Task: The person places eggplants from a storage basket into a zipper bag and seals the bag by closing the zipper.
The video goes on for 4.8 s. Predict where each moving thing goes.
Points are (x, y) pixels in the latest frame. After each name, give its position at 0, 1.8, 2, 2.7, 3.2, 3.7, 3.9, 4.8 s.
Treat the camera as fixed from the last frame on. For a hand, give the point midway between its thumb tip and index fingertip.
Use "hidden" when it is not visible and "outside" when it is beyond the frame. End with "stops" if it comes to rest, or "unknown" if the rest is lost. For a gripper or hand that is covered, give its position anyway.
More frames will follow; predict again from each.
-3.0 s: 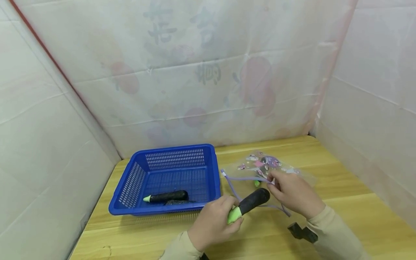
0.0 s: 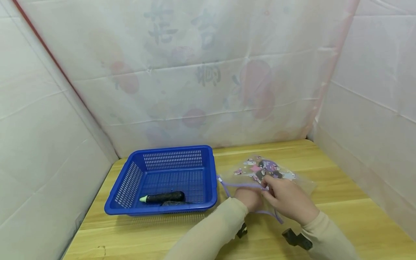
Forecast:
left hand: (269, 197) (257, 186) (257, 187) (266, 191) (267, 201) (267, 206) (265, 207) (240, 191)

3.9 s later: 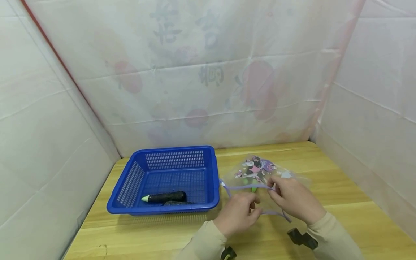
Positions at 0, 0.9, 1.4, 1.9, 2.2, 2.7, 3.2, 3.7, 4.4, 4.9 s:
left hand: (268, 208) (242, 192) (229, 184) (202, 184) (188, 184) (177, 183) (172, 182) (166, 186) (157, 192) (154, 196)

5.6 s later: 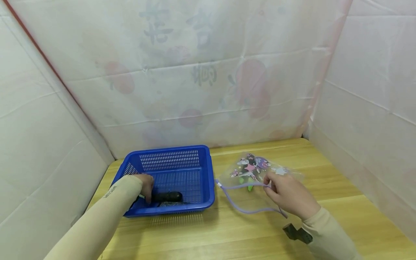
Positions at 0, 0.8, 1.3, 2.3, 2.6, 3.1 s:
dark eggplant with green stem: (161, 197) (162, 193) (162, 192) (165, 189) (167, 188) hidden
left hand: (154, 199) (155, 195) (156, 192) (159, 189) (163, 184) unknown

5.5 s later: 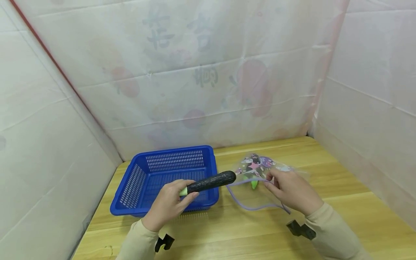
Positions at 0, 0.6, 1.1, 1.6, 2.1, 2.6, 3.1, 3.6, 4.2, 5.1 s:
dark eggplant with green stem: (207, 183) (216, 186) (228, 193) (234, 198) (236, 200) (241, 203) (245, 202) (252, 200) (259, 195) (264, 185)
left hand: (204, 190) (211, 191) (221, 196) (228, 200) (232, 203) (241, 209) (246, 208) (256, 210) (263, 206) (268, 198)

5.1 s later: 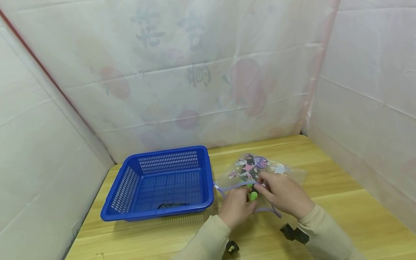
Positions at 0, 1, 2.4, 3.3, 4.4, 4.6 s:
left hand: (262, 199) (261, 199) (256, 194) (258, 203) (222, 187) unknown

